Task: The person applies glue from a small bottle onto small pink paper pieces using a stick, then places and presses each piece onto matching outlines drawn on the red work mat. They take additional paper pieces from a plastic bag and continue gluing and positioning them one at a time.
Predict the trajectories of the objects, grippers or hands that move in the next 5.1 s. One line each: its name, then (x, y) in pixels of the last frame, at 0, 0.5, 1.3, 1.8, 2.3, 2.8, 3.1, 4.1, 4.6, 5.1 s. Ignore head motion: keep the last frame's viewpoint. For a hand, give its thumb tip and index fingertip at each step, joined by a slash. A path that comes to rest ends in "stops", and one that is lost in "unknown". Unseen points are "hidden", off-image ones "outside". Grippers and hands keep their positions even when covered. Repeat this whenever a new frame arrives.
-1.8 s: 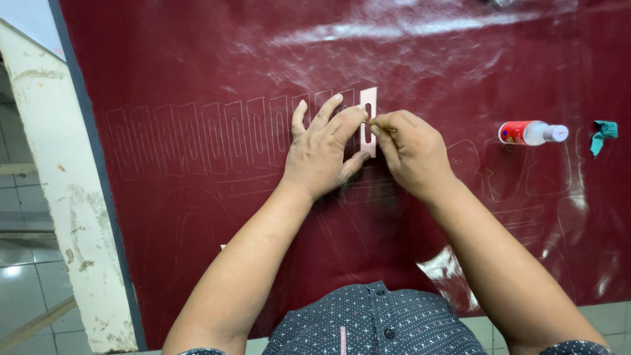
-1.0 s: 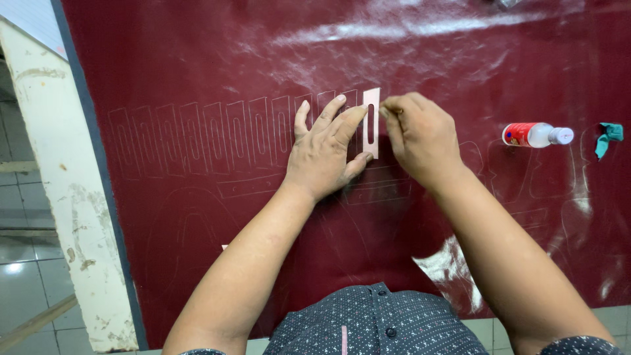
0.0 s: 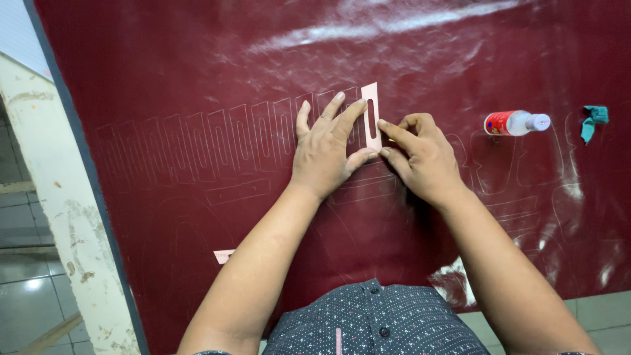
pink paper template with long slot: (372, 117) (372, 120) (371, 129) (370, 133) stops
thin gold stick: (392, 140) (392, 144) (391, 152) (391, 118) (375, 104) (392, 99) (391, 163) (389, 151) (393, 150) (387, 119)
left hand: (374, 153)/(361, 102) (365, 146)/(363, 107) (370, 160)/(369, 133) (369, 165)/(369, 141) (369, 165)/(369, 140) (369, 165)/(369, 142) (370, 166)/(369, 150) (370, 167)/(369, 133) (372, 169)/(367, 119) (372, 168)/(364, 121)
right hand: (384, 154)/(381, 124) (388, 152)/(381, 127) (379, 168)/(380, 136) (386, 121)/(388, 114) (373, 109)/(376, 102) (386, 97)/(392, 94) (391, 165)/(394, 158) (380, 151)/(381, 145) (383, 150)/(386, 147) (381, 116)/(385, 113)

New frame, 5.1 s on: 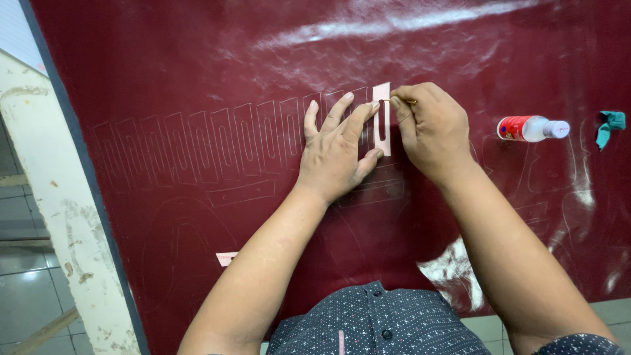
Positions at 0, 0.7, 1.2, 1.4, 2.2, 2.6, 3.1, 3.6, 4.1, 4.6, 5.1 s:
pink paper template with long slot: (382, 119) (388, 119) (400, 115) stops
thin gold stick: (399, 101) (444, 133) (416, 141) (415, 141) (417, 143) (417, 142) (425, 103) (424, 106) (414, 130) (427, 100) (417, 82)
left hand: (380, 153)/(374, 103) (388, 153)/(390, 113) (394, 144)/(395, 94) (391, 145)/(399, 111) (388, 142)/(398, 117) (396, 149)/(398, 117) (396, 151)/(396, 128) stops
right hand: (393, 98)/(397, 94) (441, 138)/(436, 128) (407, 149)/(409, 123) (406, 150)/(408, 124) (410, 152)/(408, 124) (417, 150)/(410, 124) (425, 104)/(425, 96) (420, 124)/(418, 102) (405, 153)/(409, 112) (425, 100)/(425, 93) (406, 86)/(409, 82)

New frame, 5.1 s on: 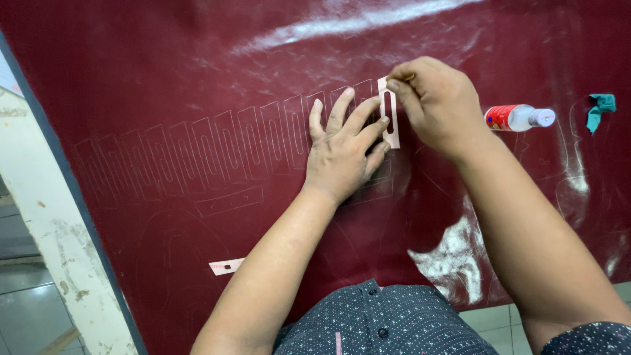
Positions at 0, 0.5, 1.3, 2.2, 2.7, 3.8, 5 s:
pink paper template with long slot: (388, 112) (389, 113) (389, 111) (388, 111) (388, 112) (387, 111) (389, 99)
thin gold stick: (402, 78) (414, 71) (417, 152) (413, 108) (410, 126) (463, 170) (502, 216)
left hand: (385, 147)/(385, 123) (386, 148)/(384, 124) (381, 143)/(384, 129) (389, 149)/(378, 96) (387, 151)/(386, 121) (383, 147)/(379, 127) (372, 126)/(373, 95)
right hand: (392, 83)/(395, 78) (408, 68)/(412, 66) (412, 154)/(414, 149) (407, 106)/(410, 103) (406, 124)/(411, 122) (461, 176)/(460, 160) (491, 213)/(507, 192)

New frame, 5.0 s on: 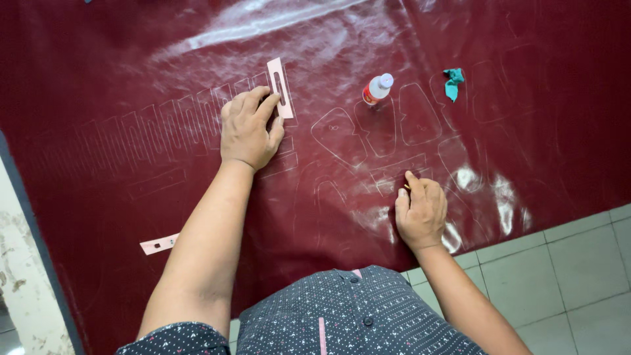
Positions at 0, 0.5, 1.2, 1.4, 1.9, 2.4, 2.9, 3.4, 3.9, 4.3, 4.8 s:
pink paper template with long slot: (281, 89) (281, 90) (301, 93) (302, 96) (300, 93) (300, 93) (297, 92) (333, 152) stops
thin gold stick: (407, 187) (408, 191) (336, 133) (352, 151) (414, 225) (413, 232) (303, 122) (352, 166) (354, 169) (353, 201) (352, 191)
left hand: (284, 118)/(279, 92) (281, 122)/(280, 100) (303, 119)/(300, 93) (302, 118)/(300, 96) (270, 105)/(269, 83) (273, 240)/(265, 216) (277, 243)/(267, 219) (340, 212)/(333, 177) (348, 206)/(334, 166) stops
right hand: (399, 186)/(407, 165) (401, 191)/(407, 173) (332, 132)/(329, 116) (352, 155)/(351, 141) (406, 223)/(410, 204) (405, 228)/(407, 210) (297, 126)/(295, 103) (351, 161)/(338, 154) (350, 164)/(342, 153) (346, 188)/(343, 173) (346, 185)/(342, 162)

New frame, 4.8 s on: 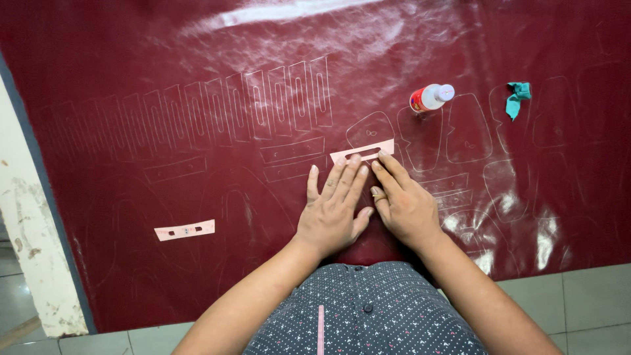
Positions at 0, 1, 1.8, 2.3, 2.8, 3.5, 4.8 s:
pink paper template with long slot: (363, 153) (360, 137) (361, 138) (362, 137) (362, 140) (362, 137) (364, 154)
thin gold stick: (380, 197) (375, 173) (374, 176) (379, 149) (379, 175) (377, 183) (423, 204)
left hand: (369, 211)/(362, 168) (369, 200)/(361, 155) (368, 201)/(361, 156) (369, 200)/(362, 158) (370, 202)/(359, 155) (369, 203)/(360, 155) (371, 213)/(359, 169)
right hand: (374, 189)/(374, 165) (372, 164)/(373, 146) (370, 167)/(372, 146) (377, 145)/(372, 127) (377, 163)/(376, 148) (373, 175)/(377, 153) (419, 190)/(422, 180)

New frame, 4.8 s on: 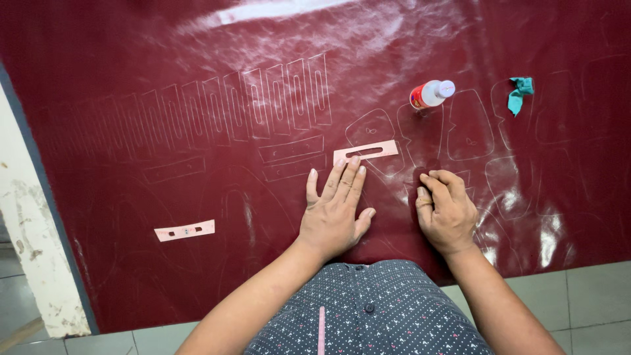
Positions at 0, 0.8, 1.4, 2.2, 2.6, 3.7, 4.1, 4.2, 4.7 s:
pink paper template with long slot: (365, 152) (329, 178) (329, 170) (329, 169) (343, 174) stops
thin gold stick: (425, 201) (411, 181) (427, 165) (468, 177) (532, 191) (526, 197) outside outside outside
left hand: (372, 211)/(359, 167) (329, 221)/(322, 190) (330, 212)/(324, 181) (331, 209)/(325, 177) (305, 192)/(288, 161) outside outside outside outside
right hand: (420, 187)/(424, 177) (408, 191)/(417, 174) (432, 187)/(431, 160) (474, 181)/(473, 165) (519, 181)/(531, 161) (509, 187)/(521, 172) outside outside outside

